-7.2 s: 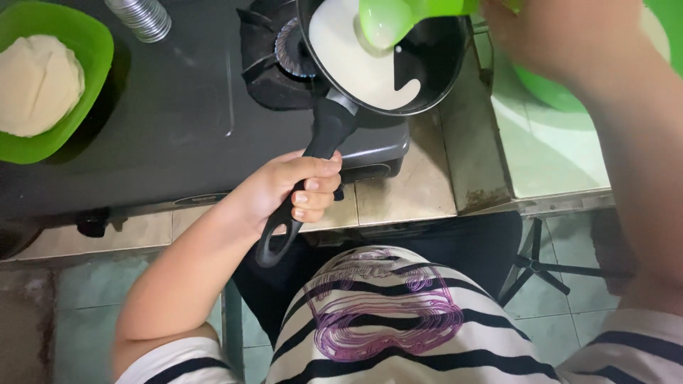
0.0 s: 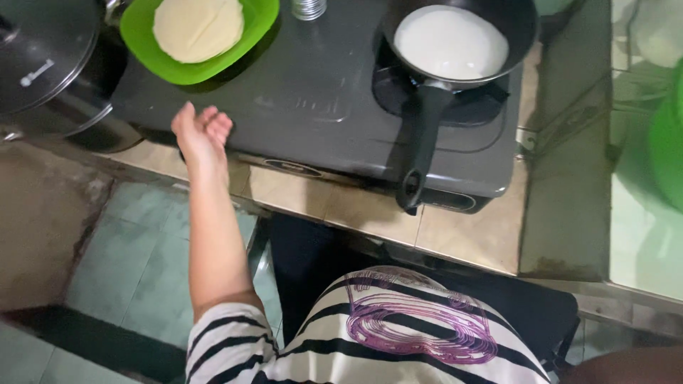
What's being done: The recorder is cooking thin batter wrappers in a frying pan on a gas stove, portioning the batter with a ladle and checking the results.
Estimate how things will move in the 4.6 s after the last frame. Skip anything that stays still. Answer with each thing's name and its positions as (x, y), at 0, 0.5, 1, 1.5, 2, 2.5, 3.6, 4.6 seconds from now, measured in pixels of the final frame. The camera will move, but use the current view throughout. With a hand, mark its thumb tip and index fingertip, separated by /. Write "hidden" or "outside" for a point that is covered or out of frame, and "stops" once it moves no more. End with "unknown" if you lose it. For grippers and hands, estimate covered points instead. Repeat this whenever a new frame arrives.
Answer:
lime green square bowl with wrapper stack: (200, 28) (217, 18) (274, 68) (317, 109) (333, 107) (339, 102) (322, 114) (679, 289)
thin round cooked wrapper: (198, 26) (218, 17) (269, 66) (312, 113) (332, 110) (337, 105) (322, 116) (671, 283)
left hand: (186, 106)/(193, 104) (198, 52)/(195, 45) (240, 125)/(231, 109) (295, 175)/(288, 160) (338, 202)/(327, 172) (274, 157)/(249, 135) (269, 154)/(264, 135) (507, 249)/(533, 234)

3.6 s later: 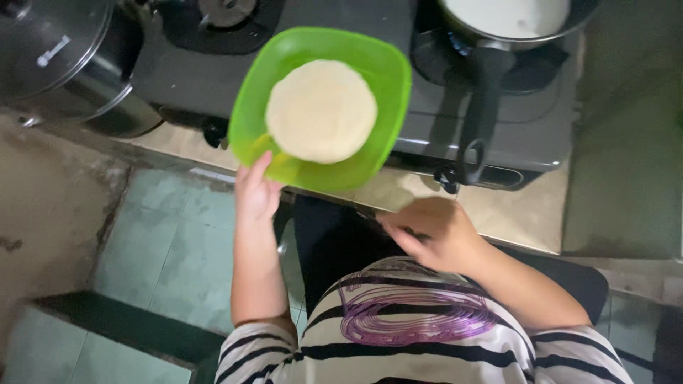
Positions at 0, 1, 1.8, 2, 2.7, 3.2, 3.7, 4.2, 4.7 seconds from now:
lime green square bowl with wrapper stack: (321, 109) outside (668, 274) (682, 272) outside outside outside outside outside
thin round cooked wrapper: (321, 111) outside (671, 276) outside outside outside outside outside outside
left hand: (267, 153)/(262, 132) (528, 272)/(559, 251) (526, 259)/(534, 242) (539, 259)/(547, 241) (542, 264)/(569, 284) (556, 322)/(546, 323) outside outside outside
right hand: (391, 227)/(389, 219) outside outside outside outside outside outside outside outside

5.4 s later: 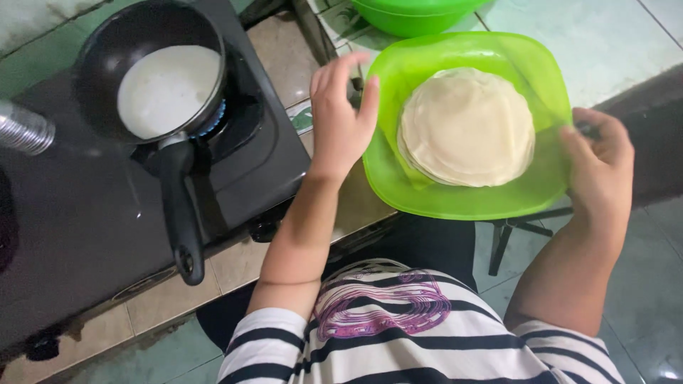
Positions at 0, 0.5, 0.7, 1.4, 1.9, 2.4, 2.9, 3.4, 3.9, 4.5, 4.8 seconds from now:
thin round cooked wrapper: (466, 127) (465, 122) (465, 122) (465, 122) (465, 122) (465, 122) (478, 109) (483, 110) (505, 96) (513, 80) (523, 81)
left hand: (373, 79)/(362, 52) (425, 93)/(420, 65) (433, 91)/(434, 64) (438, 86)/(448, 55) (442, 79)/(449, 40) (438, 85)/(447, 46) (444, 88)/(441, 41) (436, 84)/(455, 38) (449, 86)/(479, 38) (493, 52)/(483, 46) (488, 37)/(497, 32)
right hand: (571, 134)/(580, 117) (488, 92)/(503, 89) (474, 98)/(491, 93) (485, 122)/(498, 96) (439, 162)/(437, 146) (438, 158)/(437, 147) (418, 143)/(454, 115) (487, 104)/(493, 101) (544, 61)/(548, 55) (593, 49)/(587, 47) (617, 53)/(604, 39)

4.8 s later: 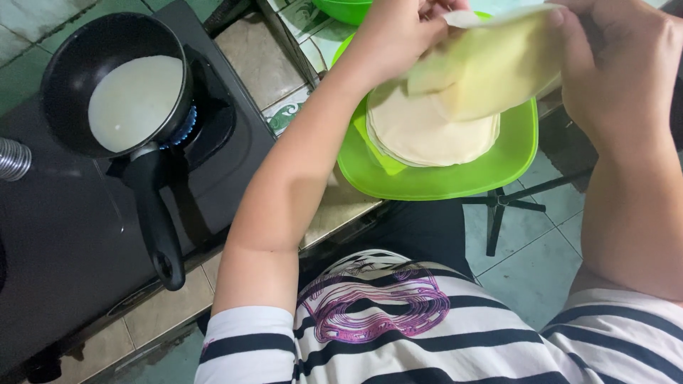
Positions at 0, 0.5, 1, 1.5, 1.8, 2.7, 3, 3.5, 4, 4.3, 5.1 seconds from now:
thin round cooked wrapper: (486, 64) (484, 39) (460, 77) (437, 116) (433, 115) (432, 111) (433, 110) (433, 108) (432, 107) (432, 105) (444, 100)
left hand: (451, 22)/(460, 16) outside/(426, 1) unknown
right hand: (574, 28)/(561, 15) (604, 5)/(592, 12) unknown

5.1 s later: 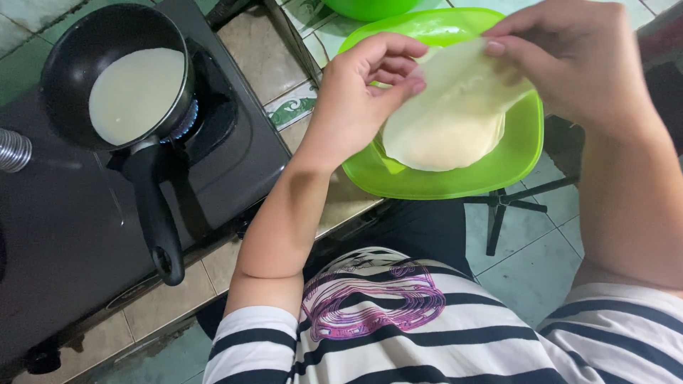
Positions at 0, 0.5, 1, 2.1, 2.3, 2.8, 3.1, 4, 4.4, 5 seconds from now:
thin round cooked wrapper: (454, 102) (480, 112) (441, 91) (443, 110) (443, 110) (440, 113) (440, 111) (446, 102) (446, 95) (453, 109)
left hand: (423, 85)/(422, 51) (439, 88)/(445, 47) (402, 38)/(403, 14) (401, 63)/(400, 52) (424, 56)/(425, 46) (445, 44)/(449, 36) (456, 47)/(457, 32) (465, 49)/(450, 43) (450, 41)/(443, 35) (432, 64)/(426, 53)
right hand: (492, 41)/(492, 38) (564, 65)/(555, 57) (473, 19)/(472, 18) (507, 79)/(512, 78) (494, 57)/(502, 60) (470, 41)/(481, 50) (466, 47)/(480, 58) (482, 69)/(489, 65) (494, 60)/(495, 59) (513, 87)/(513, 78)

